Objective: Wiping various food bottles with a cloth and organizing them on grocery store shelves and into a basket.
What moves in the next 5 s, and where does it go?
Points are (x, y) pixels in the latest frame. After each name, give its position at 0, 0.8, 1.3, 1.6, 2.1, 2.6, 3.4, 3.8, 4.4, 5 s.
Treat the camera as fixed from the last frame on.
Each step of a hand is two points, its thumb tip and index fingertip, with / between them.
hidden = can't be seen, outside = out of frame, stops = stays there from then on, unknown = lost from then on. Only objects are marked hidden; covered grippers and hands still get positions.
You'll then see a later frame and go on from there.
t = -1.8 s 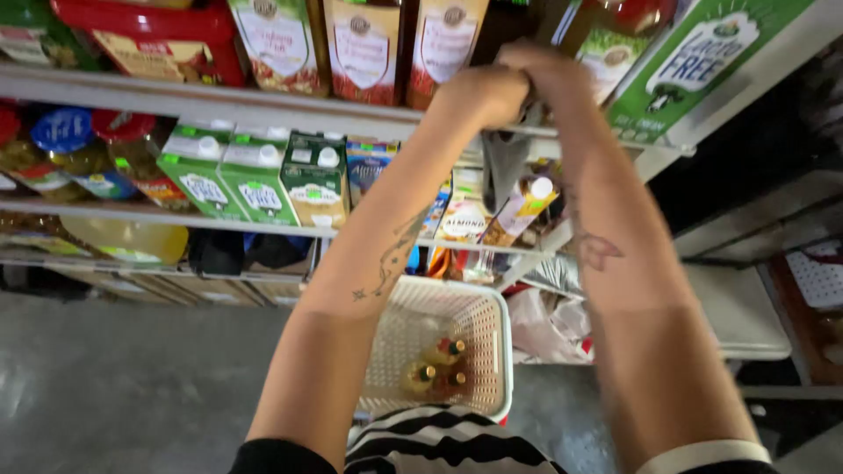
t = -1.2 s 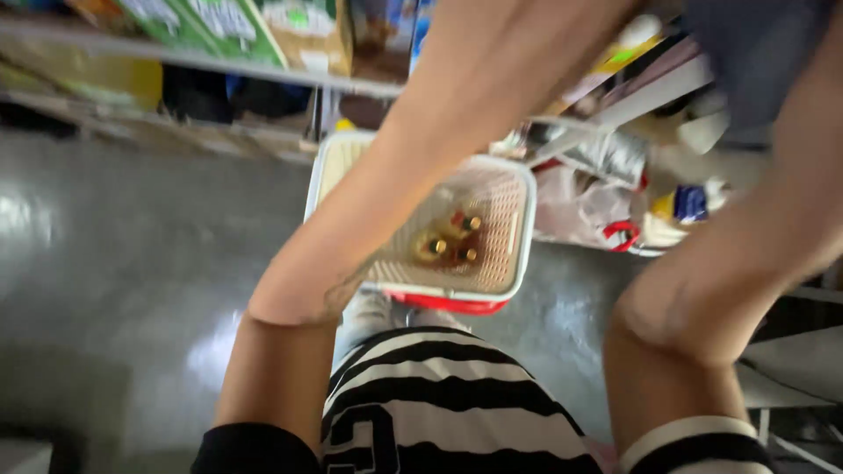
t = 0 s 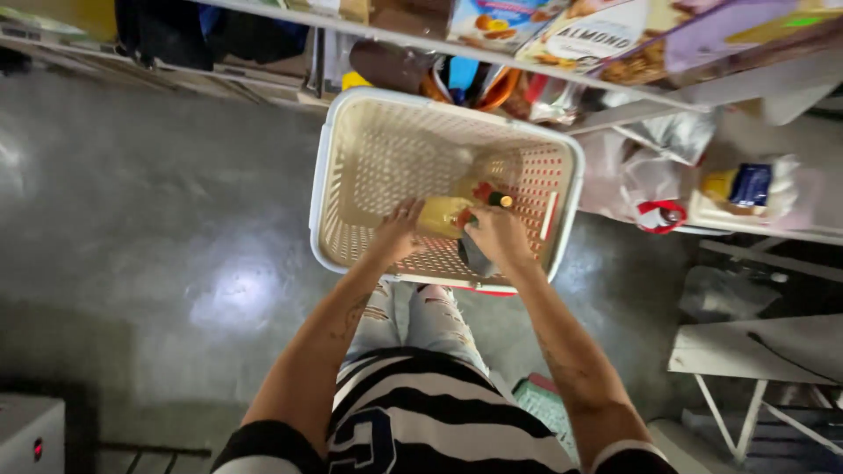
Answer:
grey cloth: (477, 257) (535, 269) (553, 330) (549, 281) (492, 290) (537, 271) (521, 279) (565, 264) (562, 268) (579, 227)
green-capped chili vinegar bottle: (450, 217) (562, 87) (583, 134) (572, 161) (557, 177) (621, 145) (644, 134) (735, 130) (700, 100) (723, 117)
left hand: (424, 249)/(422, 199) (531, 188)/(533, 135) (557, 199)/(568, 128) (534, 161)/(525, 97) (526, 226)/(584, 134) (574, 185)/(547, 83) (600, 152)/(589, 64) (717, 254)/(681, 78) (595, 163)/(577, 59) (745, 276)/(716, 101)
right hand: (468, 223)/(473, 211) (538, 313)/(619, 241) (489, 343)/(567, 327) (580, 292)/(599, 235) (552, 261)/(547, 213) (625, 210)/(658, 140) (614, 228)/(703, 176) (619, 255)/(684, 196) (673, 231)/(818, 130) (654, 215)/(644, 160)

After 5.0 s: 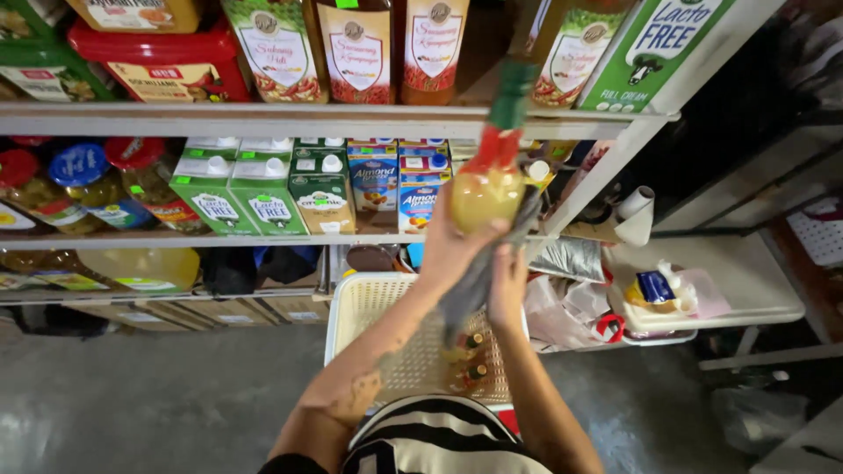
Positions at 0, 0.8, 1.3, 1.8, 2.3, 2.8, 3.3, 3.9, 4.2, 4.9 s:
grey cloth: (482, 274) (459, 317) (488, 251) (529, 268) (557, 137) (521, 87) (516, 78) hidden hidden (487, 129)
green-capped chili vinegar bottle: (487, 187) (465, 206) (490, 178) (459, 152) (594, 30) outside outside outside outside outside
left hand: (504, 226)/(468, 177) (434, 214)/(461, 183) (479, 211)/(467, 170) (422, 168)/(450, 144) (555, 131)/outside (517, 71)/outside (511, 57)/outside (510, 64)/(476, 39) (518, 46)/(473, 34) outside/(492, 6)
right hand: (507, 248)/(501, 231) (500, 273)/(483, 253) (486, 228)/(521, 191) (547, 253)/(547, 223) (513, 131)/(581, 75) (506, 81)/(556, 29) (508, 76)/(549, 36) (515, 69)/(526, 54) (512, 74)/(521, 38) (496, 89)/(502, 58)

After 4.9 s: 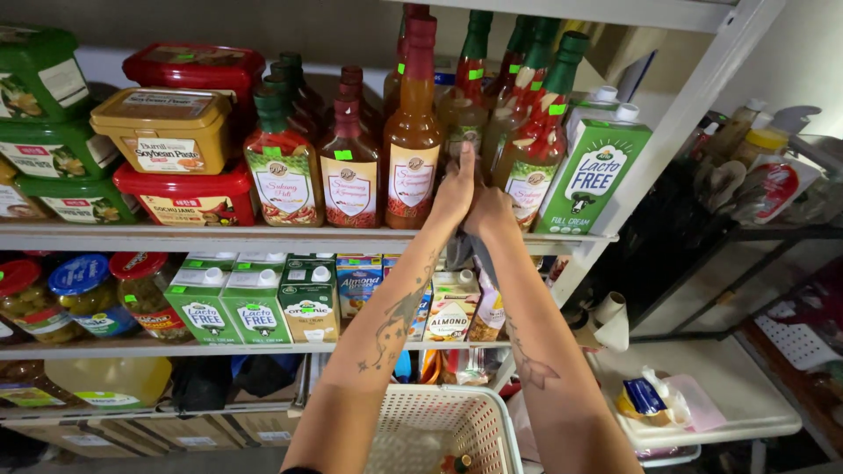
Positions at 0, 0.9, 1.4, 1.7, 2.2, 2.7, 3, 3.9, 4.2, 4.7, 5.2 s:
grey cloth: (461, 248) (460, 243) (463, 247) (459, 277) outside outside outside (416, 386) (445, 422) (472, 458) (454, 409)
green-capped chili vinegar bottle: (462, 116) (470, 113) (473, 116) (435, 183) stops
green-capped chili vinegar bottle: outside outside outside outside outside outside (428, 451) (417, 337) (432, 354) (436, 356) (445, 334)
left hand: (465, 146)/(459, 157) (462, 142)/(460, 150) (464, 148)/(457, 144) (479, 189)/(477, 176) (442, 425)/(442, 417) outside outside/(413, 425) (411, 362)/(412, 348) (416, 368)/(416, 350) (413, 355)/(419, 328) (438, 346)/(428, 313)
right hand: (466, 217)/(470, 193) (451, 220)/(452, 181) (455, 224)/(455, 202) (467, 223)/(468, 220) (442, 445)/(445, 441) outside (455, 449)/(453, 432) (411, 374)/(436, 339) (469, 364)/(461, 348) (476, 383)/(460, 365) (488, 340)/(473, 317)

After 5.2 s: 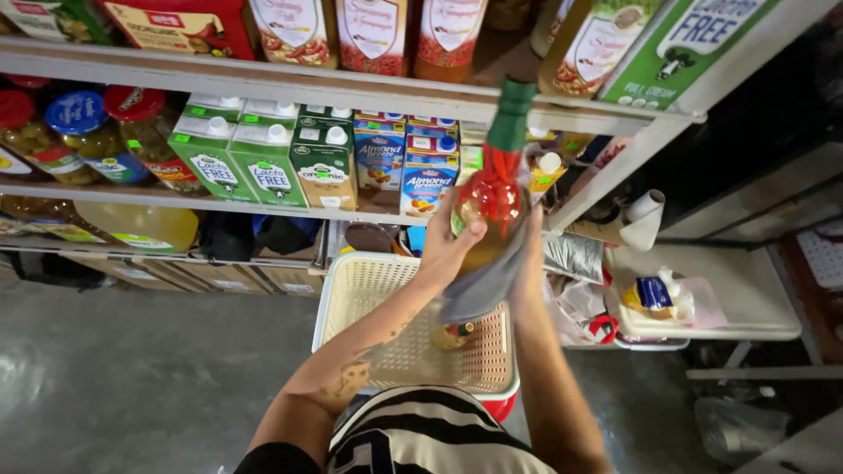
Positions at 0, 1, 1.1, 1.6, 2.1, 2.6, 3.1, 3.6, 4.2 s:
grey cloth: (485, 283) (487, 302) (490, 304) (479, 276) (480, 275) (499, 278) (474, 234) (482, 247) (491, 284)
green-capped chili vinegar bottle: (490, 208) (484, 205) (495, 208) (472, 210) (469, 212) (476, 189) (473, 194) (479, 196) (490, 186)
left hand: (484, 220)/(473, 183) (464, 213)/(463, 185) (472, 211)/(468, 173) (438, 203)/(458, 191) (427, 193)/(463, 188) (484, 212)/(460, 172) (455, 205)/(471, 196) (463, 208)/(466, 179) (501, 216)/(481, 168)
right hand: (535, 220)/(519, 194) (508, 243)/(487, 223) (523, 247)/(504, 225) (509, 221)/(513, 193) (513, 217)/(489, 194) (521, 250)/(525, 233) (464, 230)/(512, 190) (483, 240)/(517, 201) (534, 228)/(509, 207)

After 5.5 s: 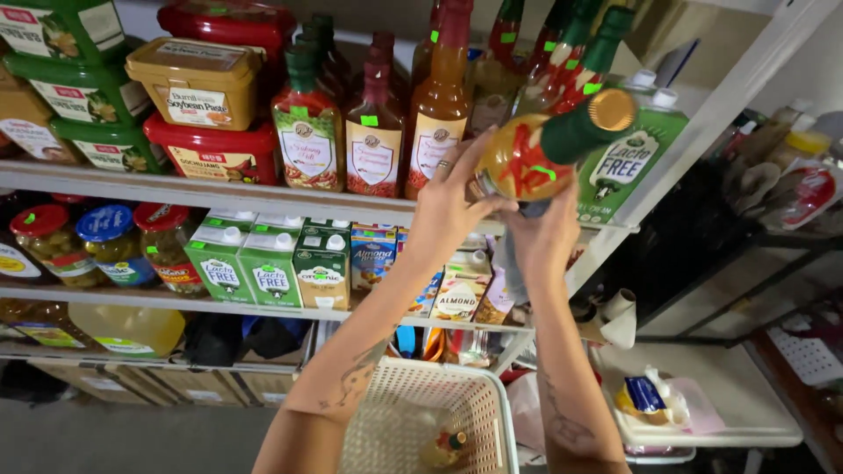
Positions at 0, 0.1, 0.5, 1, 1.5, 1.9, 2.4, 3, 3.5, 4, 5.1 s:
grey cloth: (516, 257) (512, 248) (502, 249) (498, 195) hidden hidden hidden hidden (476, 345) outside (456, 386)
green-capped chili vinegar bottle: (529, 158) (524, 150) (506, 140) (505, 115) (497, 107) (496, 101) (495, 103) (495, 107) hidden hidden hidden
green-capped chili vinegar bottle: (443, 448) (443, 448) (443, 448) (443, 448) (443, 448) (443, 448) (443, 448) (443, 448) (443, 448) (445, 434) (433, 368)
left hand: (516, 207)/(487, 130) (511, 196)/(481, 125) (497, 186)/(463, 132) (494, 166)/(466, 128) (495, 179)/(468, 157) (499, 162)/(469, 153) (496, 160)/(469, 159) (495, 164)/(469, 163) (480, 340)/(477, 315) outside (429, 375)/(424, 355)
right hand: (501, 204)/(565, 162) (503, 198)/(560, 153) (490, 200)/(537, 157) (502, 184)/(533, 146) (494, 192)/(497, 174) (494, 189)/(499, 167) (483, 192)/(501, 157) (482, 199)/(499, 170) (480, 340)/(481, 323) (451, 445)/(458, 428) (469, 355)/(459, 349)

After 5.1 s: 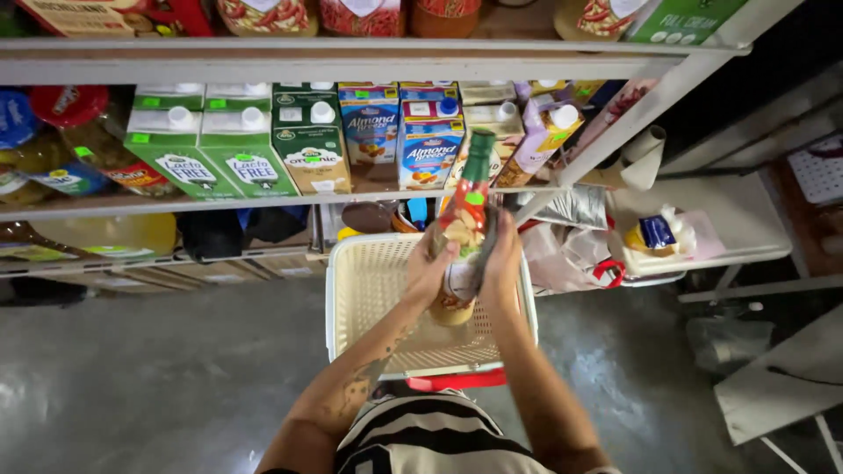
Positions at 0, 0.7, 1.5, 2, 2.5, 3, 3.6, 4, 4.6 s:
grey cloth: (485, 250) (484, 272) (525, 282) (464, 230) (476, 284) (501, 239) (484, 285) (473, 247) (475, 265)
green-capped chili vinegar bottle: (461, 234) (463, 227) (512, 191) (448, 173) (477, 172) (467, 191) (476, 184) (446, 163) (451, 171)
left hand: (457, 242)/(445, 218) (453, 222)/(451, 204) (536, 223)/(482, 173) (451, 206)/(423, 177) (468, 207)/(445, 149) (467, 207)/(452, 169) (456, 199)/(451, 147) (458, 193)/(437, 160) (438, 188)/(434, 162)
right hand: (500, 218)/(486, 211) (497, 251)/(500, 223) (565, 232)/(544, 206) (483, 183)/(485, 153) (523, 217)/(504, 199) (527, 148)/(507, 129) (523, 212)/(493, 191) (472, 232)/(505, 181) (506, 195)/(489, 170)

